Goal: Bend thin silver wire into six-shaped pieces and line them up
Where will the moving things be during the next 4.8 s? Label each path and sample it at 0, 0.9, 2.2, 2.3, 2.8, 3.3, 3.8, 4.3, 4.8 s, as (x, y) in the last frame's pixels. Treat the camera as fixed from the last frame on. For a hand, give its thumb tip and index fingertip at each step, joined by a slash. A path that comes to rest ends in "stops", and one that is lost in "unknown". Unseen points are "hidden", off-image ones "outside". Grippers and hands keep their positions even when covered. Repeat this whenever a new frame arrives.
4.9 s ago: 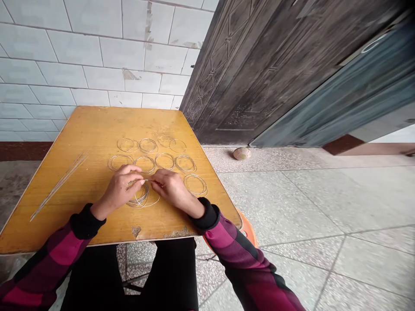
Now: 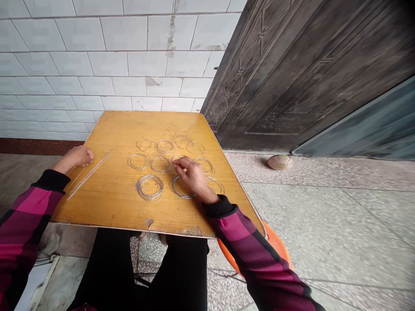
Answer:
thin silver wire: hidden (151, 159) (164, 181) (164, 181) (163, 191) (161, 196) (161, 200) (165, 174) (165, 180)
left hand: (90, 162)/(92, 160) (155, 161)/(154, 162) (146, 160)/(144, 174) (147, 162)/(144, 176) (156, 173)/(156, 179) (160, 182)/(158, 193) (162, 193)/(161, 199) (155, 172)/(155, 174) (156, 172)/(156, 173)
right hand: (175, 165)/(172, 166) (166, 185)/(156, 179) (194, 161)/(191, 184) (192, 162)/(189, 184) (171, 173)/(171, 187) (162, 188)/(169, 200) (162, 193)/(165, 200) (170, 179)/(167, 156) (158, 202)/(171, 153)

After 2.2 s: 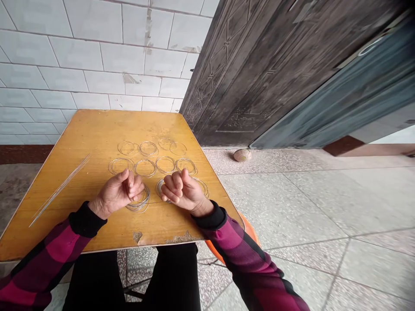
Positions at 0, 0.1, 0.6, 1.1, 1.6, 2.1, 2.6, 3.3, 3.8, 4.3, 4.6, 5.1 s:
thin silver wire: (152, 192) (152, 192) (151, 202) (150, 208) (149, 212) (152, 182) (153, 189) stops
left hand: (129, 170)/(128, 186) (132, 172)/(128, 188) (143, 183)/(142, 188) (148, 193)/(146, 204) (150, 205)/(149, 210) (140, 181)/(141, 182) (142, 181)/(142, 181) (143, 179)/(141, 180) (143, 181)/(141, 181) (143, 182)/(143, 182) (141, 179)/(139, 181) (141, 178)/(139, 180)
right hand: (183, 167)/(180, 191) (181, 168)/(179, 192) (159, 181)/(160, 197) (150, 200)/(158, 210) (150, 205)/(154, 210) (158, 188)/(152, 162) (146, 215)/(158, 159) (147, 212)/(157, 157) (148, 210)/(154, 159) (148, 206)/(154, 164) (146, 202)/(153, 164) (147, 201)/(154, 166)

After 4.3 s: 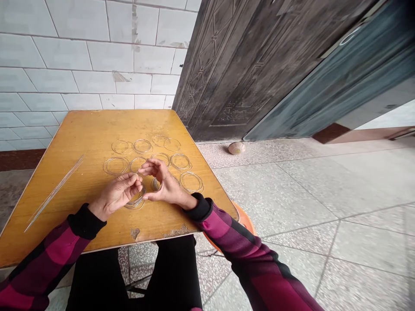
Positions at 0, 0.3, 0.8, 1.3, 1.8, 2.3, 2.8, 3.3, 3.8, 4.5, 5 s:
left hand: (137, 179)/(137, 179) (135, 176)/(134, 179) (135, 175)/(133, 178) (133, 174)/(132, 175) (134, 175)/(132, 177) (133, 180)/(133, 180) (137, 180)/(135, 185) (142, 185)/(138, 193) (140, 185)/(138, 187) (136, 173)/(146, 182) (136, 170)/(152, 185)
right hand: (143, 202)/(147, 161) (141, 199)/(146, 161) (142, 197)/(148, 163) (144, 201)/(152, 149) (142, 202)/(144, 157) (142, 210)/(139, 168) (145, 189)/(137, 170) (148, 186)/(136, 185) (149, 180)/(142, 183) (149, 182)/(149, 187) (150, 181)/(150, 185)

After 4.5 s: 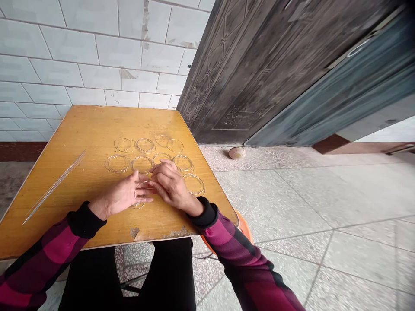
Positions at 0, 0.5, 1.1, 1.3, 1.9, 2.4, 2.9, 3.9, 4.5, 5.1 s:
thin silver wire: (144, 184) (143, 184) (143, 185) (142, 184) (141, 185) (142, 179) (142, 180) (142, 178) (141, 175) (143, 186)
left hand: (139, 172)/(148, 182) (139, 169)/(154, 185) (139, 170)/(152, 188) (134, 166)/(153, 182) (138, 167)/(148, 186) (153, 201)/(144, 159) (149, 199)/(146, 165) (149, 194)/(147, 162) (147, 194)/(144, 159) (139, 180)/(144, 177)
right hand: (152, 182)/(152, 186) (152, 180)/(152, 185) (152, 180)/(151, 185) (153, 178)/(154, 183) (147, 182)/(148, 186) (148, 173)/(155, 180) (147, 175)/(154, 181) (148, 173)/(153, 180) (150, 171)/(153, 177) (144, 183)/(146, 189)

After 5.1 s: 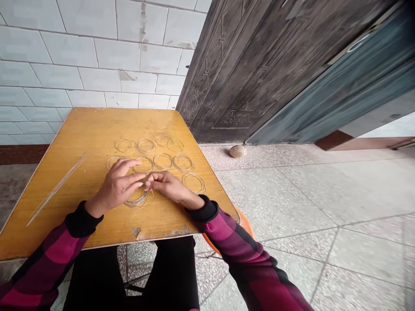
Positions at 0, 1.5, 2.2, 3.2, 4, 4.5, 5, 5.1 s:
thin silver wire: (143, 186) (136, 168) (144, 173) (144, 174) (144, 174) (139, 172) (133, 191) (133, 193)
left hand: (140, 180)/(145, 178) (127, 170)/(128, 175) (135, 173)/(134, 176) (138, 177)/(138, 178) (138, 177)/(138, 178) (131, 172)/(130, 177) (129, 178)/(130, 184) (129, 178)/(130, 185)
right hand: (144, 183)/(147, 189) (147, 178)/(148, 159) (139, 194)/(153, 152) (144, 192)/(157, 151) (142, 193)/(156, 151) (155, 173)/(159, 148) (144, 182)/(140, 181) (144, 182)/(140, 181)

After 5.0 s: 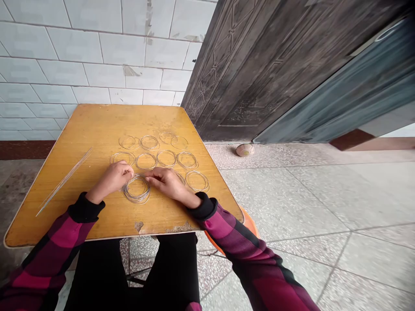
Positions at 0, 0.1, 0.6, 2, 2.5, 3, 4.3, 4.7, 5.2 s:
thin silver wire: hidden hidden hidden (74, 171) (75, 157) (133, 166) (150, 183) (150, 189) (150, 192)
left hand: (132, 174)/(134, 179) (133, 174)/(133, 180) (108, 161)/(109, 165) (74, 168)/(78, 165) (75, 146)/(76, 145) (132, 161)/(127, 161) (130, 161)/(129, 173) (140, 173)/(136, 187) (146, 182)/(140, 194)
right hand: (147, 178)/(143, 177) (148, 178)/(144, 177) (153, 172)/(149, 173) (151, 176)/(147, 177) (151, 175)/(147, 177) (151, 183)/(144, 174) (175, 163)/(173, 179) (161, 173)/(167, 188) (154, 186)/(165, 197)

